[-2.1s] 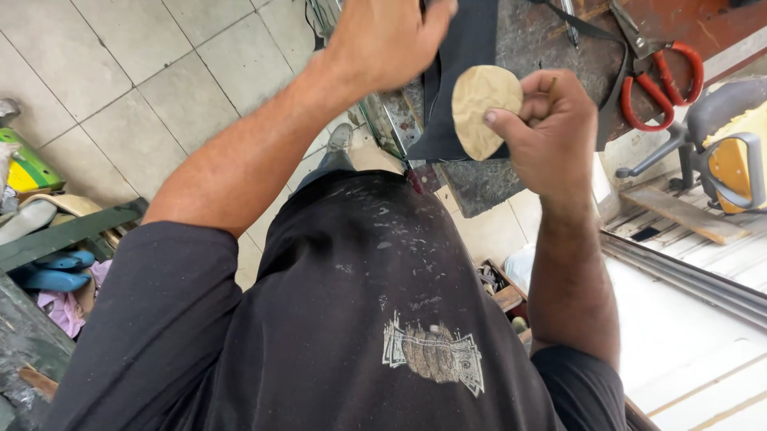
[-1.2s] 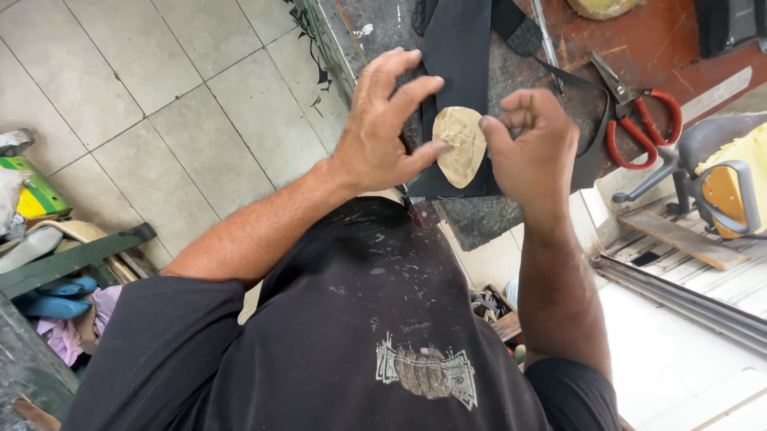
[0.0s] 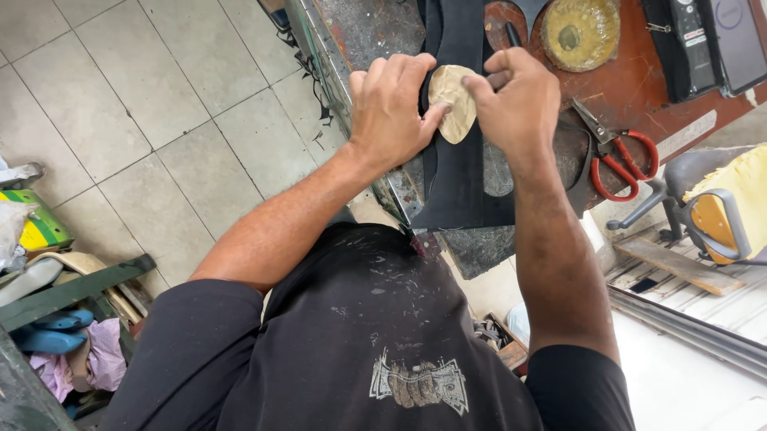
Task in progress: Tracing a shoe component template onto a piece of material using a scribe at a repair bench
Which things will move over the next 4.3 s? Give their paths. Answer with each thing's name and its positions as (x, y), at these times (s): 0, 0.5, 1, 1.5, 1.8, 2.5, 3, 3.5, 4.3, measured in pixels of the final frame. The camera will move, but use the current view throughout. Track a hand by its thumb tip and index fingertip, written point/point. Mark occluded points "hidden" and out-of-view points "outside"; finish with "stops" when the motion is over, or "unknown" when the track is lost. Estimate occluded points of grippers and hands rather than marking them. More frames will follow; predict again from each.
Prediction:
tan teardrop-shaped template: (453, 102) (455, 102) (398, 108) (224, 122) (212, 124) (251, 135) (426, 126) (480, 162) (465, 155)
long black material strip: (457, 108) (462, 108) (399, 100) (187, 72) (164, 69) (207, 58) (409, 105) (484, 190) (450, 164)
black material piece with traced outline and cutouts: (494, 206) (494, 206) (457, 109) (451, 108) (415, 22) outside hidden hidden outside
thin brass scribe: hidden (530, 72) hidden hidden hidden hidden hidden hidden (523, 152)
left hand: (445, 108)/(430, 65) (437, 105)/(435, 60) (386, 115)/(362, 57) (217, 133)/(172, 83) (202, 131)/(161, 84) (238, 139)/(215, 93) (414, 128)/(388, 83) (472, 173)/(461, 163) (458, 170)/(441, 154)
right hand: (473, 78)/(487, 77) (486, 90)/(490, 76) (443, 100)/(463, 92) (443, 105)/(468, 59) (418, 36)/outside outside (468, 213)/(465, 150) (608, 217)/(556, 214) (492, 156)/(510, 148)

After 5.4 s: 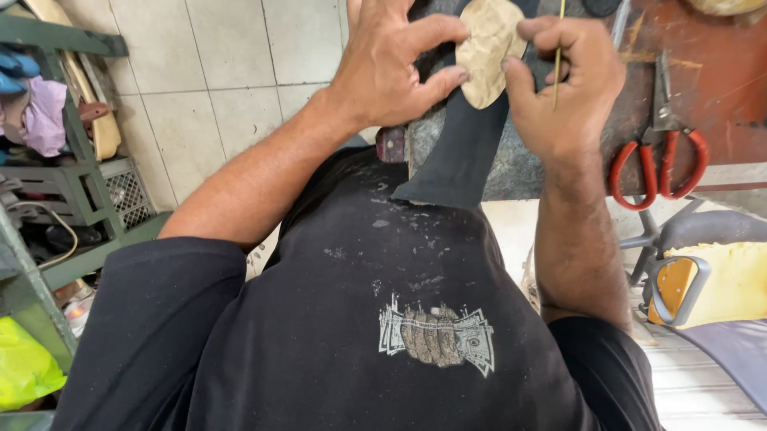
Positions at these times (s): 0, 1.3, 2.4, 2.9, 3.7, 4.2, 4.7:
tan teardrop-shaped template: (489, 50) (469, 162) (470, 169) (458, 167) (482, 108) stops
long black material strip: (479, 78) (488, 87) (453, 149) (465, 92) (503, 37) (505, 21) (505, 21)
thin brass scribe: (558, 54) (496, 184) (519, 212) (501, 214) (532, 157) (545, 139) (549, 141)
left hand: (469, 72)/(459, 39) (479, 146)/(477, 118) (504, 165)/(541, 144) (498, 74)/(473, 39) (471, 127)/(473, 99) (463, 142)/(476, 95) (464, 137)/(477, 92)
right hand: (516, 62)/(543, 48) (459, 199)/(480, 198) (494, 193)/(512, 205) (476, 197)/(490, 211) (489, 147)/(516, 158) (501, 144)/(531, 139) (507, 146)/(538, 141)

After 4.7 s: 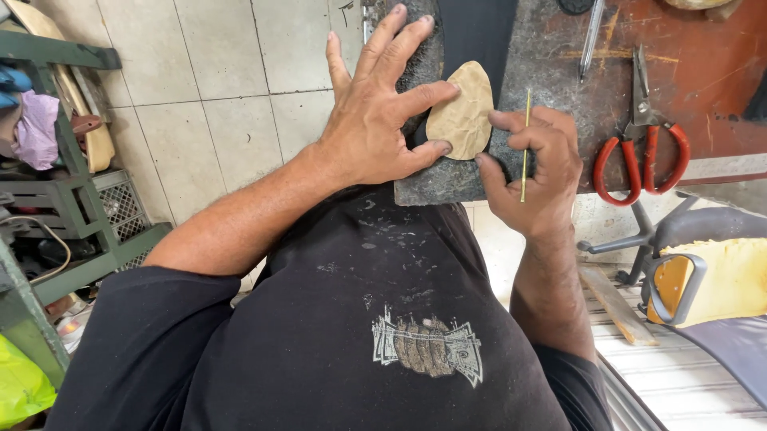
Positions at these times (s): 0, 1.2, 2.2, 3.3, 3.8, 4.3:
thin brass scribe: (526, 146) (518, 141) (517, 141) (517, 161) (516, 155) (511, 162)
left hand: (445, 143)/(455, 98) (434, 137)/(451, 97) (459, 134)/(442, 101) (467, 136)/(457, 136) (446, 126)/(449, 124) (440, 157)/(462, 105)
right hand: (486, 152)/(515, 146) (473, 147)/(504, 142) (472, 149)/(505, 141) (484, 165)/(509, 163) (475, 155)/(500, 154) (471, 164)/(493, 159)

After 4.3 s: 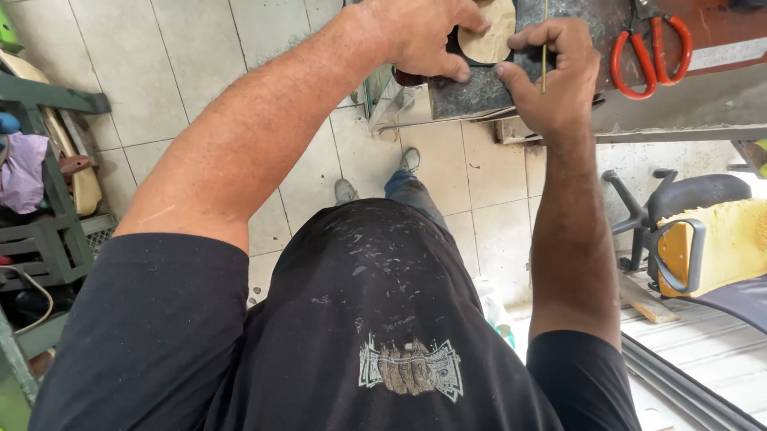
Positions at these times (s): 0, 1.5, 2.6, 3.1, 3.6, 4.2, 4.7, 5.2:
tan teardrop-shaped template: (489, 26) (486, 18) (487, 11) (495, 19) (493, 19) (487, 19) (500, 20) (504, 21)
thin brass scribe: (544, 46) (541, 71) (534, 2) (549, 16) stops
left hand: (466, 77)/(480, 26) (472, 51)/(474, 32) (475, 47)/(466, 30) (478, 42)/(477, 42) (477, 53)/(473, 42) (474, 58)/outside (495, 37)/(479, 32) (508, 50)/(488, 33)
right hand: (502, 64)/(528, 44) (514, 75)/(539, 64) (492, 41)/outside (503, 51)/(534, 10) (505, 52)/(533, 11) (503, 52)/(530, 12) (506, 56)/(530, 15) (514, 43)/(534, 15)

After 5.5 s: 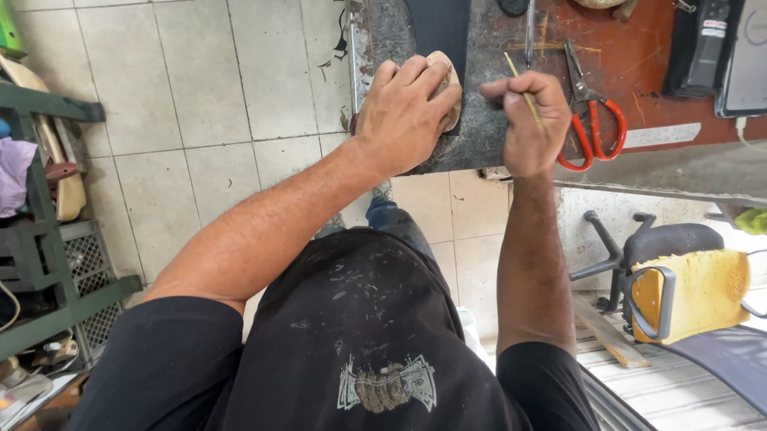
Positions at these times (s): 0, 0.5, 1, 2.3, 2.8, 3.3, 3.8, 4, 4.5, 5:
tan teardrop-shaped template: (446, 86) (450, 74) (451, 66) (426, 83) (432, 66) (441, 57) (445, 61) (444, 61) (446, 67) (448, 68)
thin brass scribe: (526, 96) (529, 110) (498, 44) (456, 37) (474, 30) (484, 41) (494, 63) (495, 72) (494, 91) (495, 97)
left hand: (447, 111)/(450, 91) (447, 106)/(452, 95) (456, 99)/(459, 73) (470, 103)/(455, 70) (469, 106)/(460, 71) (456, 105)/(458, 69) (459, 99)/(459, 73) (457, 94)/(452, 73) (457, 103)/(456, 78) (455, 105)/(458, 79)
right hand: (514, 91)/(511, 89) (501, 98)/(491, 105) (481, 44)/(490, 37) (433, 41)/(436, 45) (452, 31)/(455, 37) (468, 39)/(471, 46) (475, 61)/(476, 66) (485, 70)/(479, 77) (486, 89)/(481, 97) (483, 99)/(478, 102)

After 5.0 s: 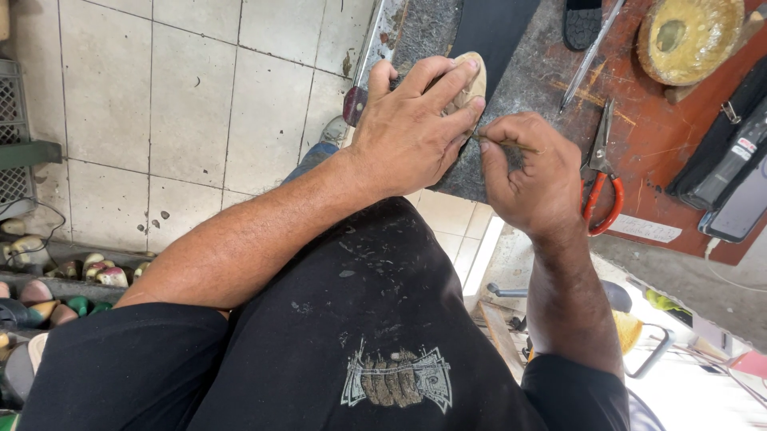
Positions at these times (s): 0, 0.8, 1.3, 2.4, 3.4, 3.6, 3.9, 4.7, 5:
thin brass scribe: (506, 145) (514, 140) (508, 141) (498, 143) (502, 140) (503, 138) (492, 149) (484, 159) (487, 160)
left hand: (462, 130)/(476, 104) (466, 129)/(474, 108) (479, 105)/(455, 112) (477, 104)/(452, 117) (478, 107)/(457, 119) (478, 108)/(457, 118) (477, 106)/(457, 122) (457, 128)/(454, 121) (456, 124)/(459, 108)
right hand: (493, 140)/(486, 142) (492, 134)/(494, 140) (490, 137)/(488, 138) (482, 139)/(475, 145) (486, 135)/(477, 145) (487, 133)/(479, 143) (470, 140)/(465, 151) (456, 144)/(452, 161) (465, 147)/(457, 160)

